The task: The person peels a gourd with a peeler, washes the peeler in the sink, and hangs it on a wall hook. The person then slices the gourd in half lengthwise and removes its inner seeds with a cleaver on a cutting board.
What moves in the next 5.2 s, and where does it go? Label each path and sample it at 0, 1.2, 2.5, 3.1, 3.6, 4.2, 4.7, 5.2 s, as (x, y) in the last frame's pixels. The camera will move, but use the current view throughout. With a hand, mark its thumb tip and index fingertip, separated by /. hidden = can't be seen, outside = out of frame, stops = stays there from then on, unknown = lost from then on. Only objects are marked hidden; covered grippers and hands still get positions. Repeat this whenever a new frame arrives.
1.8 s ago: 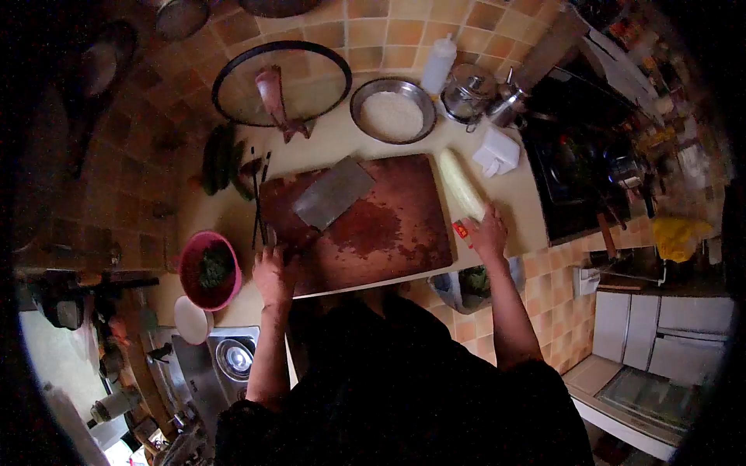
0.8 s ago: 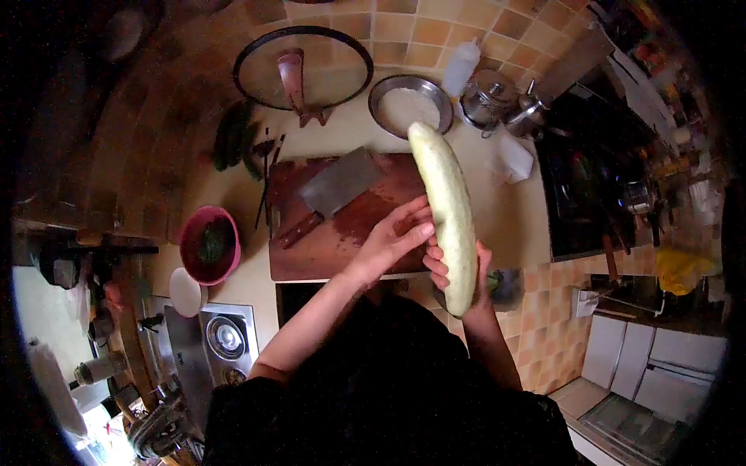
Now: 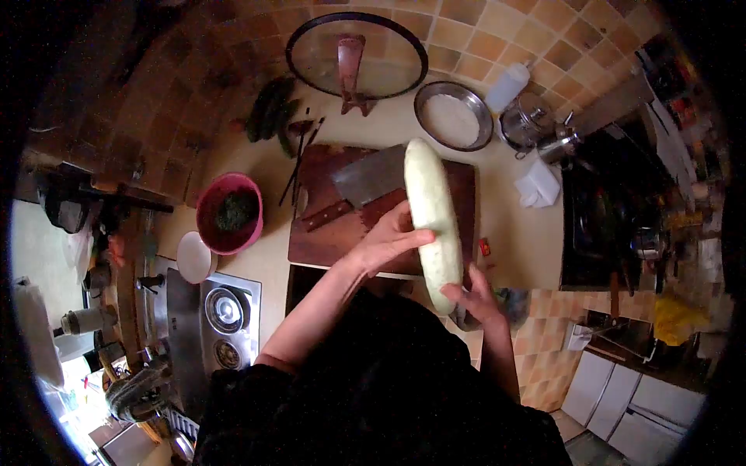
long pale green gourd: (434, 224) (475, 270) (413, 246) (426, 231) (422, 234) (418, 234) (425, 232) (425, 233)
left hand: (435, 235)/(435, 204) (450, 291)/(471, 241) (403, 261)/(409, 228) (387, 236)/(393, 206) (392, 247)/(391, 216) stops
right hand: (442, 289)/(445, 257) (420, 282)/(432, 248) (466, 254)/(444, 259) (467, 254)/(452, 254) (533, 184)/(523, 183) (493, 120)/(494, 93) (481, 236)/(496, 220) (506, 258)/(517, 244)

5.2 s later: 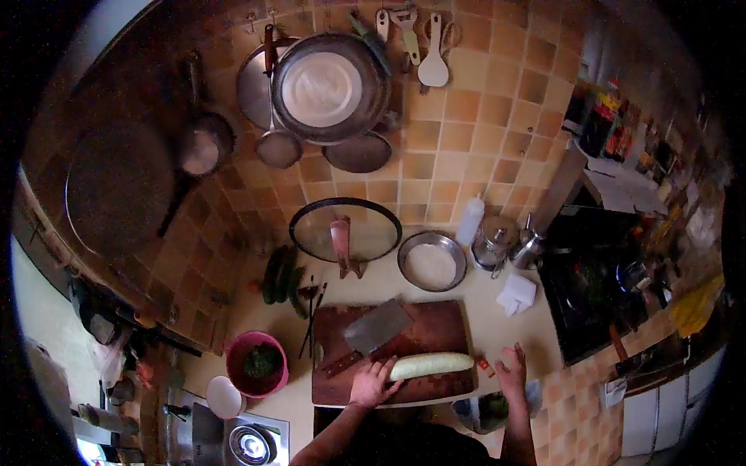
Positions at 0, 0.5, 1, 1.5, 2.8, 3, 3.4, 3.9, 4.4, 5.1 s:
white rice paddle: (434, 59) (434, 59) (434, 59) (431, 58) (422, 57) (422, 57) (417, 53) (387, 45) (320, 38) (320, 38)
right hand: (499, 363)/(505, 349) (503, 239)/(514, 214) (427, 127)/(425, 99) (446, 96)/(434, 80) (437, 77)/(451, 69) (433, 74)/(444, 71) (442, 75)/(453, 73) (430, 61)/(443, 58) (406, 58)/(409, 53) (376, 53)/(389, 44)

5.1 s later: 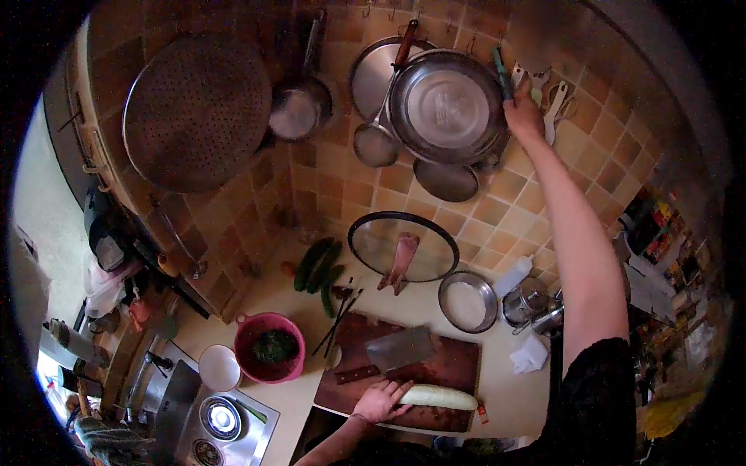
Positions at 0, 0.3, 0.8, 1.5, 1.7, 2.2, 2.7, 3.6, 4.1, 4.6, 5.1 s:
long pale green gourd: (432, 396) (432, 395) (440, 396) (451, 389) (435, 398) (420, 400) (434, 396) stops
teal vegetable peeler: (505, 79) (524, 61) (528, 265) (467, 437) (430, 415) (443, 394) (458, 393) (483, 369) (453, 383) (473, 379) (428, 395)
left hand: (410, 405)/(412, 382) (410, 404)/(412, 382) (410, 406)/(414, 382) (431, 416)/(424, 405) (411, 426)/(408, 412) (393, 431)/(388, 409) (414, 423)/(408, 415) (400, 416)/(396, 406) (397, 418)/(394, 397) (393, 418)/(390, 394) (396, 419)/(398, 394)
right hand: (506, 97)/(517, 92) (523, 77)/(539, 75) (522, 300)/(514, 298) (461, 458)/(461, 457) (432, 433)/(436, 431) (450, 406)/(457, 409) (460, 411)/(465, 413) (483, 383)/(487, 388) (454, 397)/(460, 400) (469, 397)/(473, 399) (434, 404)/(441, 399)

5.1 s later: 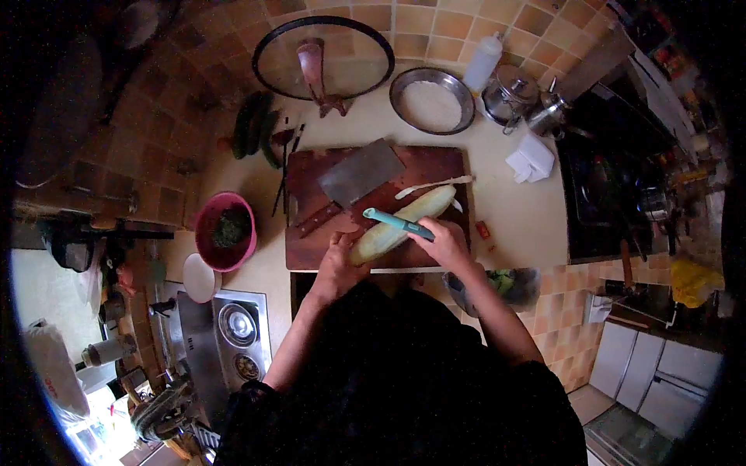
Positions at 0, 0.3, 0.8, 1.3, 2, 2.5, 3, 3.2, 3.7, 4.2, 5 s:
long pale green gourd: (402, 225) (400, 228) (396, 228) (394, 221) (389, 223) (392, 223) (394, 221) (396, 222) (391, 216) (393, 218) (387, 224)
teal vegetable peeler: (399, 224) (397, 223) (449, 185) (380, 254) (465, 178) (475, 179) (397, 237) (462, 183) (385, 238) (459, 178) (402, 218)
left hand: (369, 264)/(361, 231) (372, 266)/(361, 236) (368, 260)/(364, 252) (352, 250)/(357, 256) (352, 249)/(353, 254) (351, 247)/(347, 245) (352, 251)/(348, 251) (354, 252)/(348, 249) (345, 243)/(360, 246) (345, 245)/(359, 254) (345, 250)/(364, 259)
right hand: (412, 235)/(420, 227) (408, 237)/(416, 222) (451, 203)/(464, 194) (397, 270)/(406, 263) (471, 199)/(480, 202) (478, 190)/(486, 193) (411, 253)/(423, 250) (461, 203)/(472, 204) (399, 253)/(410, 250) (464, 195)/(473, 199) (416, 242)/(426, 242)

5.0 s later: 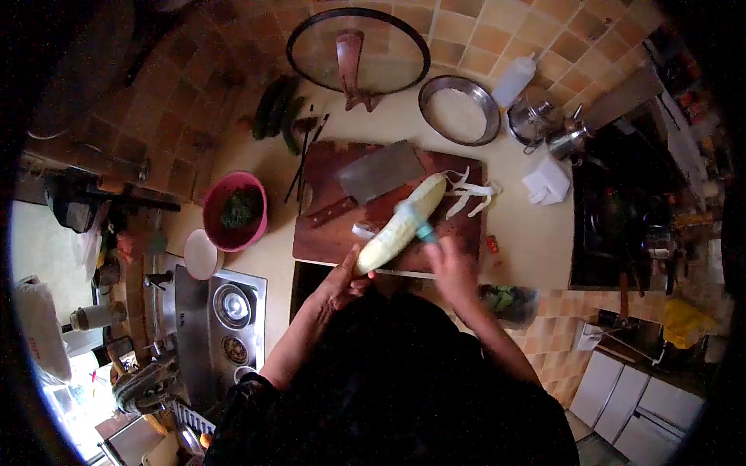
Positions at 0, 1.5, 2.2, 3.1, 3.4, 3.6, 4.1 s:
long pale green gourd: (401, 226) (397, 223) (394, 223) (392, 227) (385, 233) (390, 235) (397, 240)
teal vegetable peeler: (418, 223) (474, 207) (493, 192) (435, 210) (438, 201) (463, 196) (450, 215)
left hand: (357, 246)/(374, 258) (342, 238)/(360, 257) (341, 245)/(354, 250) (336, 243)/(341, 254) (327, 248)/(332, 257) (328, 251)/(332, 257) (336, 258)/(332, 259)
right hand: (429, 248)/(438, 249) (468, 227)/(478, 232) (486, 207)/(496, 210) (441, 226)/(450, 227) (446, 220)/(455, 225) (463, 210)/(470, 213) (456, 231)/(464, 233)

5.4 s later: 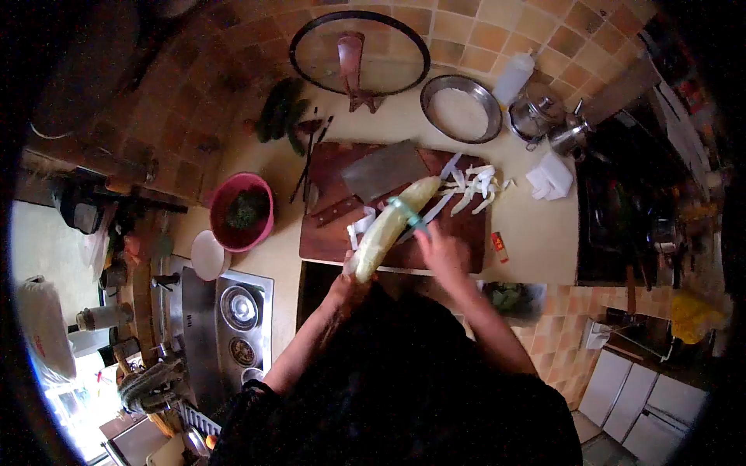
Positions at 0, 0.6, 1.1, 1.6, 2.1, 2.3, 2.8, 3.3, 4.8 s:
teal vegetable peeler: (409, 214) (371, 245) (442, 194) (468, 181) (470, 194) (445, 203) (390, 236) (444, 187) (430, 195)
left hand: (348, 258)/(365, 259) (349, 243)/(351, 262) (352, 262)/(344, 236) (347, 242)/(349, 251) (355, 250)/(346, 252) (358, 247)/(368, 257) (354, 247)/(374, 278) (351, 247)/(372, 272) (342, 240)/(363, 264)
right hand: (416, 233)/(428, 235) (385, 263)/(401, 263) (446, 218)/(455, 221) (468, 197)/(477, 203) (470, 205)/(478, 212) (448, 222)/(457, 228) (402, 252)/(415, 249) (451, 207)/(460, 215) (434, 213)/(445, 214)

